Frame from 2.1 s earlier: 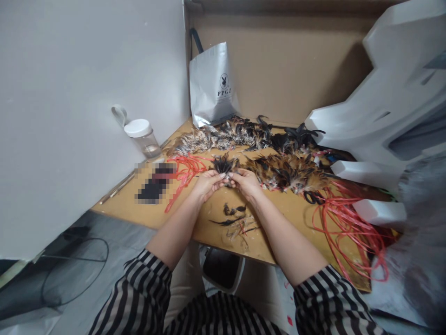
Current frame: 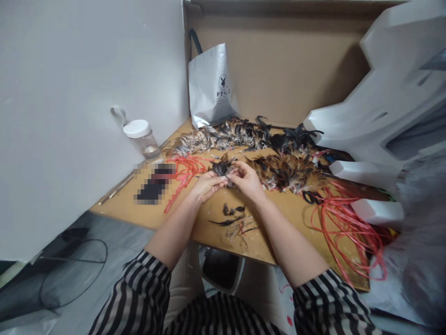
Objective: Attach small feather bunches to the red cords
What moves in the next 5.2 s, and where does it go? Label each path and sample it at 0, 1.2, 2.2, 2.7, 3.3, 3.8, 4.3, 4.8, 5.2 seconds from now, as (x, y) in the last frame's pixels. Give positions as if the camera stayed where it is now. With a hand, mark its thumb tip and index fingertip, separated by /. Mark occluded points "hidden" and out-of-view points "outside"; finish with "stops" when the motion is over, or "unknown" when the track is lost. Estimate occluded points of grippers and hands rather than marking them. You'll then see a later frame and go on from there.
left hand: (226, 179)/(225, 176) (228, 180)/(227, 181) (229, 184)/(230, 185) (221, 173)/(222, 171) (223, 175)/(224, 174) (225, 176)/(227, 176) (225, 175)/(226, 177) (230, 183)/(230, 187) (231, 186)/(230, 186)
right hand: (229, 176)/(231, 166) (228, 175)/(230, 177) (228, 176)/(232, 181) (227, 173)/(227, 173) (227, 176)/(224, 176) (227, 177)/(230, 175) (227, 177)/(228, 172) (229, 176)/(236, 184) (227, 178)/(233, 185)

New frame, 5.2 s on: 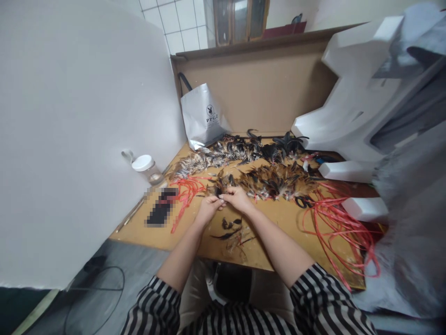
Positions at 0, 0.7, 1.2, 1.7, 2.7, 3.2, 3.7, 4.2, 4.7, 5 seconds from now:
small dark brown feather bunch: (218, 191) (212, 189) (190, 183) (199, 184) (210, 188) (213, 190) (215, 190) (216, 191) (203, 184) (201, 183)
left hand: (226, 202)/(225, 202) (219, 196)/(219, 196) (197, 186)/(197, 184) (205, 190)/(206, 188) (216, 195)/(217, 196) (217, 198)/(217, 198) (220, 199)/(221, 202) (222, 199)/(223, 202) (209, 189)/(210, 191) (207, 189)/(207, 190)
right hand: (220, 196)/(227, 201) (220, 197)/(220, 196) (223, 195)/(222, 197) (225, 200)/(226, 203) (216, 195)/(220, 195) (220, 194)/(221, 194) (220, 193)/(224, 195) (219, 192)/(225, 196) (225, 191)/(225, 192) (226, 195)/(224, 196)

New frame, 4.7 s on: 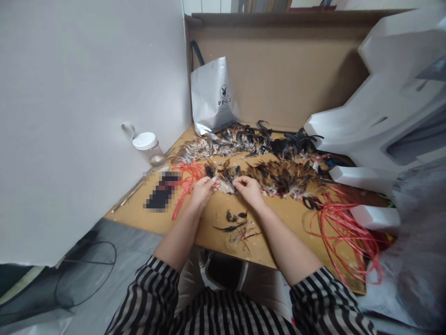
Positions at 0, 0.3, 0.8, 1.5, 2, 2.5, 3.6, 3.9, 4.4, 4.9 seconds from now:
small dark brown feather bunch: (210, 172) (208, 171) (209, 172) (209, 172) (207, 172) (204, 172) (218, 177) (219, 177) (221, 179) (217, 176)
left hand: (217, 179)/(217, 181) (215, 179)/(214, 179) (215, 179)/(215, 180) (215, 179)/(214, 181) (214, 179)/(212, 180) (212, 177)/(211, 180) (225, 184)/(223, 186) (225, 185)/(224, 187) (228, 188)/(228, 190) (223, 183)/(223, 185)
right hand: (234, 183)/(233, 183) (234, 187)/(231, 187) (234, 185)/(233, 181) (242, 173)/(242, 174) (231, 198)/(230, 198) (229, 191)/(229, 193) (225, 187)/(227, 185) (226, 185)/(228, 185) (228, 185)/(230, 186) (227, 183)/(227, 183)

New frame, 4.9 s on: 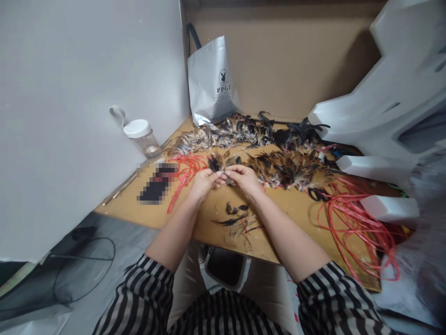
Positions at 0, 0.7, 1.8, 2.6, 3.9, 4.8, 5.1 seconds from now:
small dark brown feather bunch: (215, 165) (198, 160) (213, 165) stops
left hand: (221, 172)/(222, 175) (209, 164)/(207, 167) (221, 173)/(220, 177) stops
right hand: (226, 173)/(226, 172) (223, 183)/(223, 185) (223, 175)/(226, 174) stops

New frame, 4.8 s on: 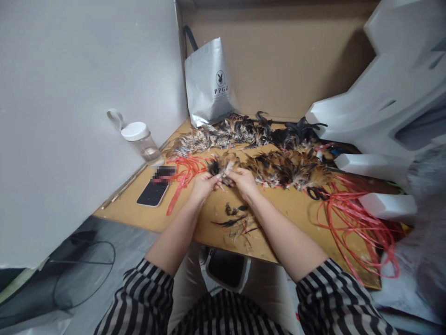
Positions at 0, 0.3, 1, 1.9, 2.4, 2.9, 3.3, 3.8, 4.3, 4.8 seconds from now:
small dark brown feather bunch: (214, 168) (213, 168) (216, 168) (215, 169) (216, 168) (218, 170) (221, 171) (223, 172) (224, 171) (213, 168)
left hand: (222, 176)/(219, 179) (221, 175)/(220, 178) (224, 177)/(223, 179) (224, 178)/(223, 179) (225, 178)/(224, 179) (227, 180)/(227, 181) (228, 182)/(228, 188) (231, 183)/(233, 186) (229, 184)/(229, 186) (221, 176)/(221, 176)

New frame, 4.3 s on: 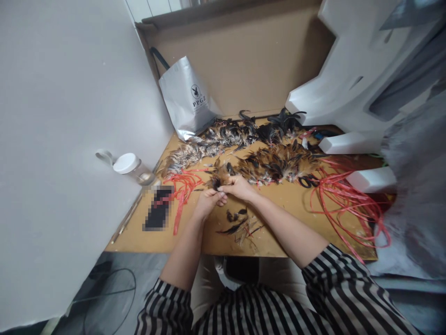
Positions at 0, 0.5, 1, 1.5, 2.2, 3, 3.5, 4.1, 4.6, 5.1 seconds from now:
small dark brown feather bunch: (217, 183) (206, 182) (202, 180) (190, 179) (209, 181) (211, 181) (197, 179) (200, 179) stops
left hand: (224, 193)/(225, 195) (215, 187)/(216, 187) (209, 185)/(211, 184) (199, 181)/(200, 180) (217, 188)/(220, 189) (217, 188)/(218, 191) (207, 183)/(208, 184) (210, 185)/(212, 183) (212, 184)/(212, 189) (214, 185)/(216, 186)
right hand: (219, 189)/(223, 192) (217, 191)/(215, 186) (218, 186)/(218, 183) (218, 195)/(221, 196) (220, 184)/(222, 185) (219, 184)/(220, 184) (215, 187)/(213, 184) (223, 176)/(224, 175) (222, 183)/(223, 182) (220, 186)/(224, 188)

